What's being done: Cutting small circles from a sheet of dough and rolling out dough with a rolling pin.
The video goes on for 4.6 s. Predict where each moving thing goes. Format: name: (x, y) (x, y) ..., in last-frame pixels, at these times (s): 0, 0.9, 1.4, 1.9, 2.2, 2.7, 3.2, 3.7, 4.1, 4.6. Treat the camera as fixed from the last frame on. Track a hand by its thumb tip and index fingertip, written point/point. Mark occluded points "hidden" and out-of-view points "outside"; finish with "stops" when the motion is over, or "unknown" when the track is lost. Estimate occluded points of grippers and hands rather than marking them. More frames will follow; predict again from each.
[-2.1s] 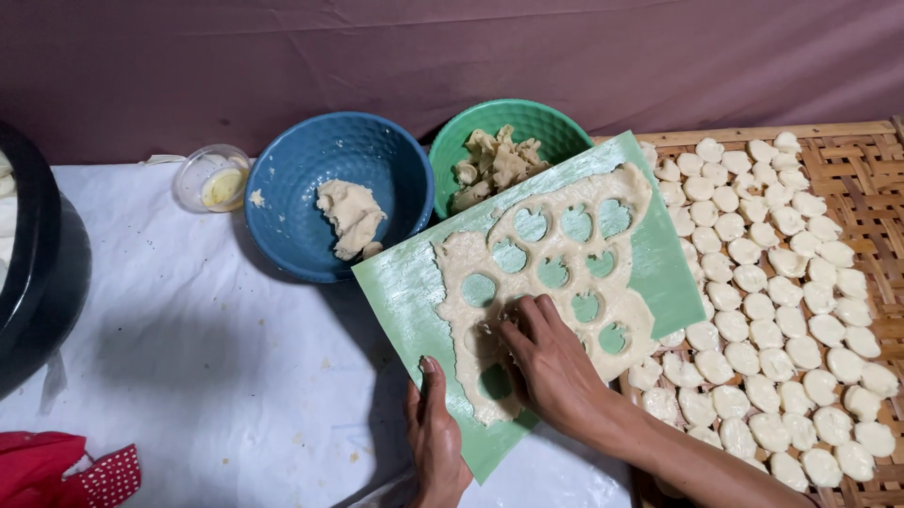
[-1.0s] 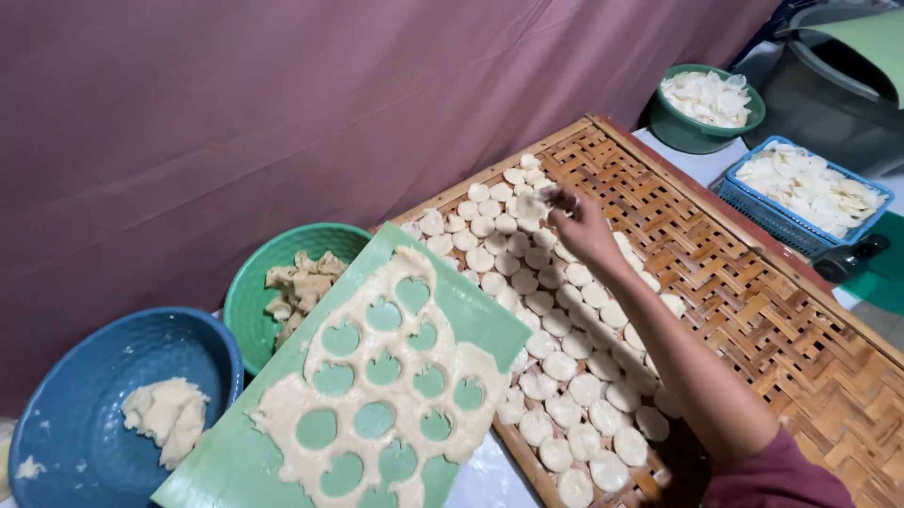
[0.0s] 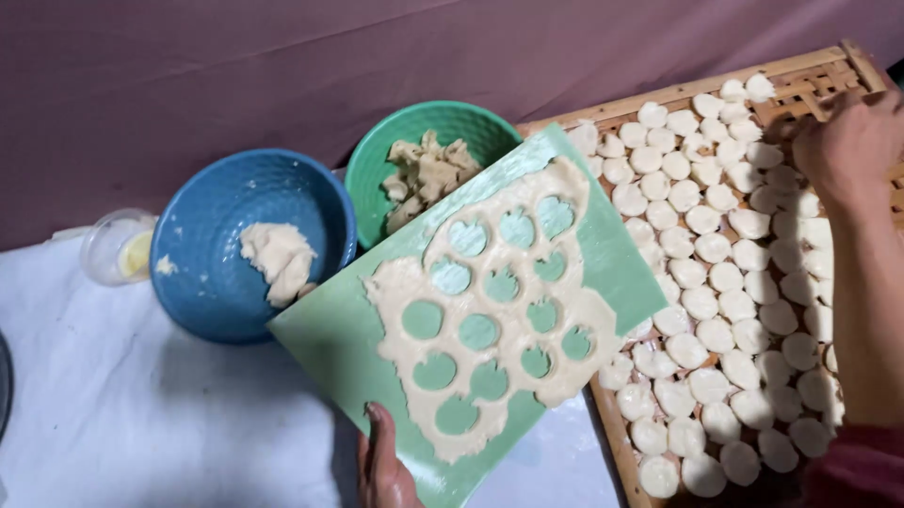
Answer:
green plastic mat: (473, 310) (319, 404) (308, 458) (302, 455) (332, 453) (418, 457) (407, 455) (391, 420) stops
sheet of dough: (494, 303) (363, 384) (339, 440) (340, 431) (344, 451) (426, 455) (413, 450) (406, 412) (396, 420) (366, 424)
small translucent round cutter: hidden hidden hidden hidden outside outside (499, 342) (490, 440) (397, 496) (272, 496)
left hand: (368, 418)/(389, 391) outside/(260, 437) outside outside/(191, 500) outside outside/(322, 507) outside/(290, 487) outside outside outside
right hand: (821, 120)/(835, 111) outside outside unknown

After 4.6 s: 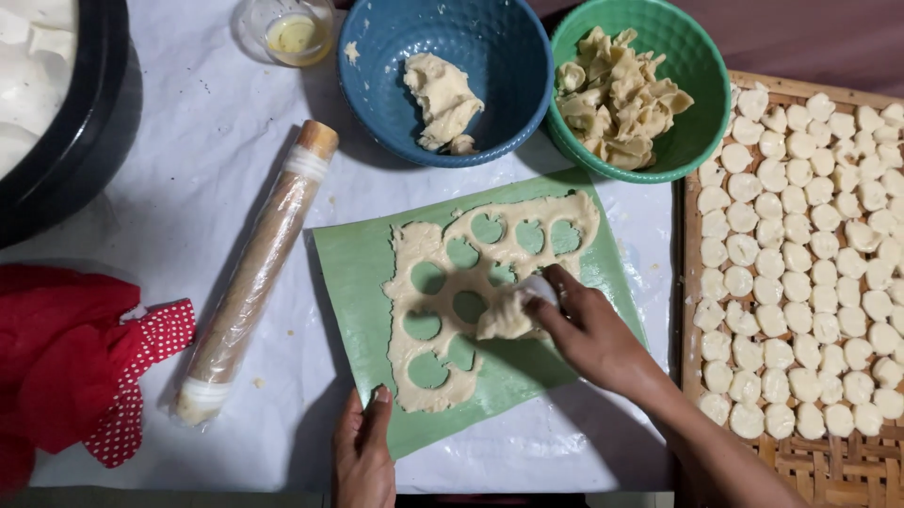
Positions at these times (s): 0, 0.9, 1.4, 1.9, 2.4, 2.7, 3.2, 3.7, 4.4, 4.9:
green plastic mat: (477, 303) (475, 304) (487, 303) (478, 308) (490, 320) stops
sheet of dough: (477, 294) (490, 297) (488, 301) (495, 303) (489, 312) (481, 313) (476, 324) (477, 323) (475, 322) (454, 321)
small translucent round cutter: (537, 295) (603, 321) (540, 347) (631, 301) (621, 227) (574, 251) (555, 306) (615, 293) (614, 281) (516, 313)
left hand: (382, 397)/(395, 379) (389, 393)/(381, 364) (385, 389)/(377, 358) (385, 392)/(378, 360) (378, 394)/(374, 361) (381, 390)/(379, 360) (384, 390)/(381, 358) (382, 390)/(382, 359) (381, 392)/(378, 361) (374, 389)/(374, 364)
right hand: (529, 308)/(539, 318) (601, 336)/(624, 313) (527, 363)/(542, 326) (579, 319)/(614, 279) (595, 227)/(619, 229) (538, 248)/(566, 229) (530, 322)/(543, 282) (589, 290)/(614, 264) (604, 281)/(622, 251) (510, 316)/(532, 303)

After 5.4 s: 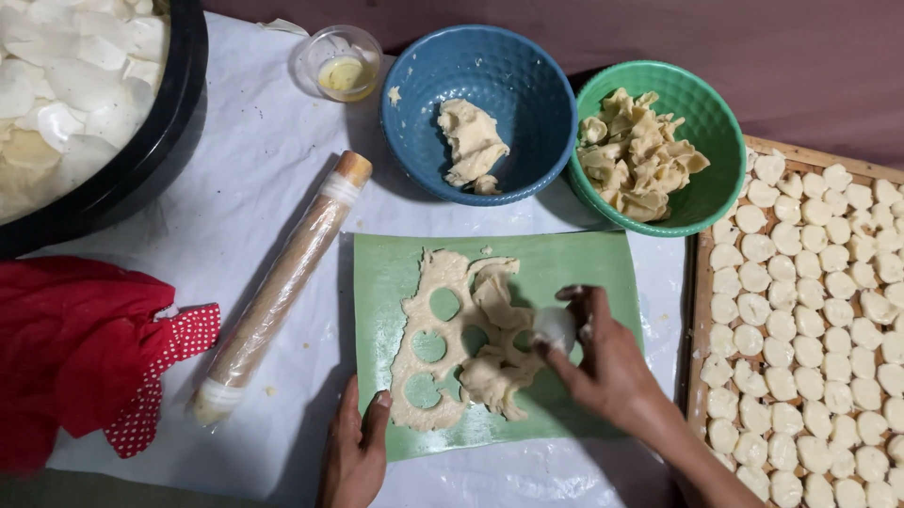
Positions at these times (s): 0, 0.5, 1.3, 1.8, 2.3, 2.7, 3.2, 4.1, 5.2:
green plastic mat: (497, 341) (424, 339) (375, 365) (341, 347) (355, 358) (366, 359) (369, 357) (390, 344) (447, 333)
sheet of dough: (460, 339) (394, 343) (372, 397) (343, 389) (353, 365) (360, 376) (350, 378) (385, 351) (439, 340)
small translucent round cutter: (555, 329) (424, 255) (276, 354) (320, 358) (322, 264) (294, 300) (247, 383) (422, 307) (562, 270)
left hand: (382, 400)/(373, 378) (309, 433)/(306, 404) (276, 496)/(264, 470) (243, 488)/(233, 465) (232, 482)/(233, 454) (231, 473)/(243, 457) (233, 482)/(265, 492) (280, 480)/(311, 465) (347, 452)/(334, 435)
right hand: (544, 348)/(562, 298) (418, 268)/(436, 235) (266, 368)/(270, 325) (337, 383)/(312, 323) (317, 292)/(327, 239) (291, 316)/(294, 284) (252, 408)/(257, 365) (406, 346)/(423, 283) (550, 278)/(579, 250)

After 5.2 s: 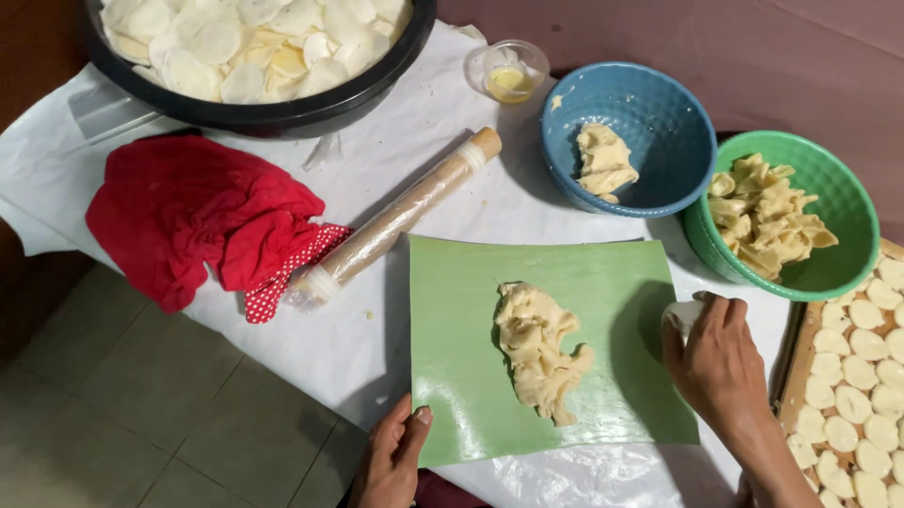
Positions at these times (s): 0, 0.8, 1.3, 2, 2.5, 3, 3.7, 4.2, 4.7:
green plastic mat: (544, 346) (620, 342) (616, 338) (607, 330) stops
sheet of dough: (538, 349) (592, 340) (583, 338) (634, 274) (669, 303) (729, 308) stops
plastic-wrapped wooden rolling pin: (397, 216) (397, 216) (397, 216) (397, 216) (397, 216) (397, 216) (432, 231) (612, 289) (609, 317)
small translucent round cutter: (684, 319) (807, 342) stops
left hand: (427, 421)/(413, 404) (471, 362)/(464, 370) (467, 363)/(464, 360) (463, 361)/(456, 360) (461, 353)/(450, 349) (459, 360)/(450, 346) (404, 291)/(394, 239) (553, 294)/(610, 261) (598, 311)/(597, 263)
right hand: (671, 323)/(708, 305) (576, 398)/(617, 302) (558, 363)/(556, 283) (605, 300)/(641, 246) (671, 369)/(701, 332) (682, 378)/(667, 324) (681, 397)/(685, 356) (730, 298)/(759, 283) (676, 322)/(695, 277)

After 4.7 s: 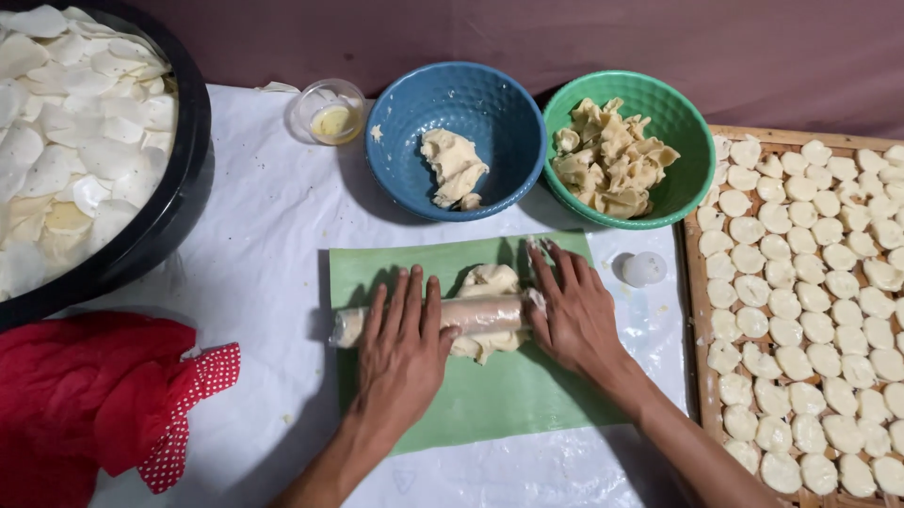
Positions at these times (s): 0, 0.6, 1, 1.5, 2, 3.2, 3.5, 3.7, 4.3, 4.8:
green plastic mat: (473, 341) (473, 341) (473, 341) (473, 341) (473, 341) (473, 341) (473, 341) (473, 341) (432, 324) (421, 322)
sheet of dough: (484, 313) (484, 313) (484, 313) (484, 313) (484, 313) (484, 313) (484, 313) (484, 313) (445, 329) (444, 319)
plastic-wrapped wooden rolling pin: (473, 316) (478, 335) (483, 331) (486, 331) (478, 351) (475, 311) (455, 314) (408, 310) (462, 279) (465, 279)
left hand: (453, 320)/(433, 276) (456, 357)/(426, 305) (442, 276)/(407, 240) (448, 296)/(408, 249) (445, 337)/(408, 284) (466, 330)/(433, 266) (422, 337)/(410, 273) (372, 346)/(346, 277) (435, 315)/(419, 258) (447, 277)/(397, 239)
right hand: (531, 295)/(531, 245) (529, 341)/(540, 278) (515, 270)/(531, 225) (512, 285)/(542, 226) (511, 324)/(525, 264) (538, 267)/(554, 217) (587, 253)/(588, 234) (598, 285)/(611, 250) (551, 338)/(591, 273) (496, 254)/(508, 213)

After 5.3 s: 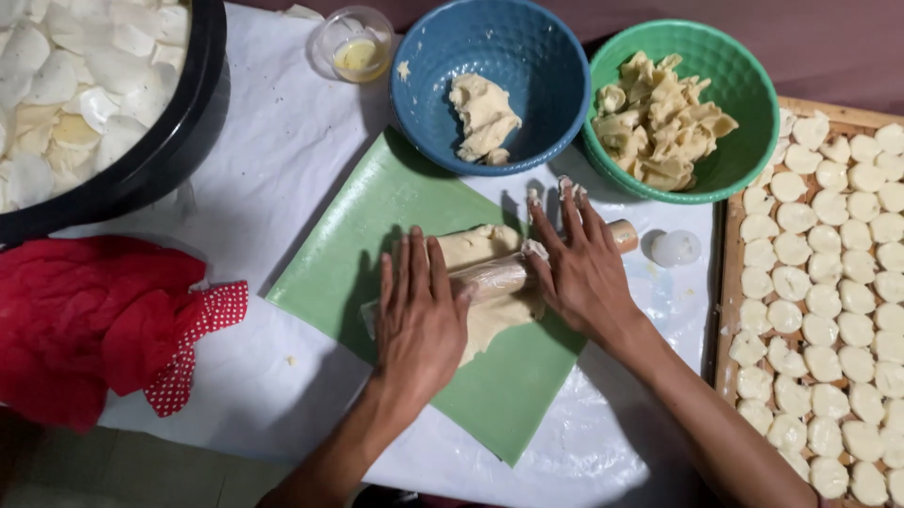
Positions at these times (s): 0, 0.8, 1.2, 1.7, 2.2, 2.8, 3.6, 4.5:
green plastic mat: (438, 294) (438, 294) (438, 294) (438, 294) (398, 331) (380, 326) stops
sheet of dough: (466, 294) (466, 294) (466, 294) (466, 294) (409, 325) (392, 332) stops
plastic-wrapped wooden rolling pin: (497, 277) (515, 302) (519, 339) (469, 323) (471, 339) (453, 308) (432, 253) (440, 287)
left hand: (472, 285)/(432, 240) (486, 310)/(437, 257) (499, 396)/(455, 340) (422, 380)/(407, 328) (415, 387)/(408, 334) (423, 317)/(373, 271) (376, 205)/(319, 166) (405, 301)/(364, 258)
right hand: (531, 254)/(536, 207) (532, 279)/(545, 216) (549, 352)/(556, 286) (631, 283)/(650, 238) (558, 401)/(569, 341) (473, 308)/(471, 240) (440, 278)/(432, 222) (450, 255)/(438, 208)

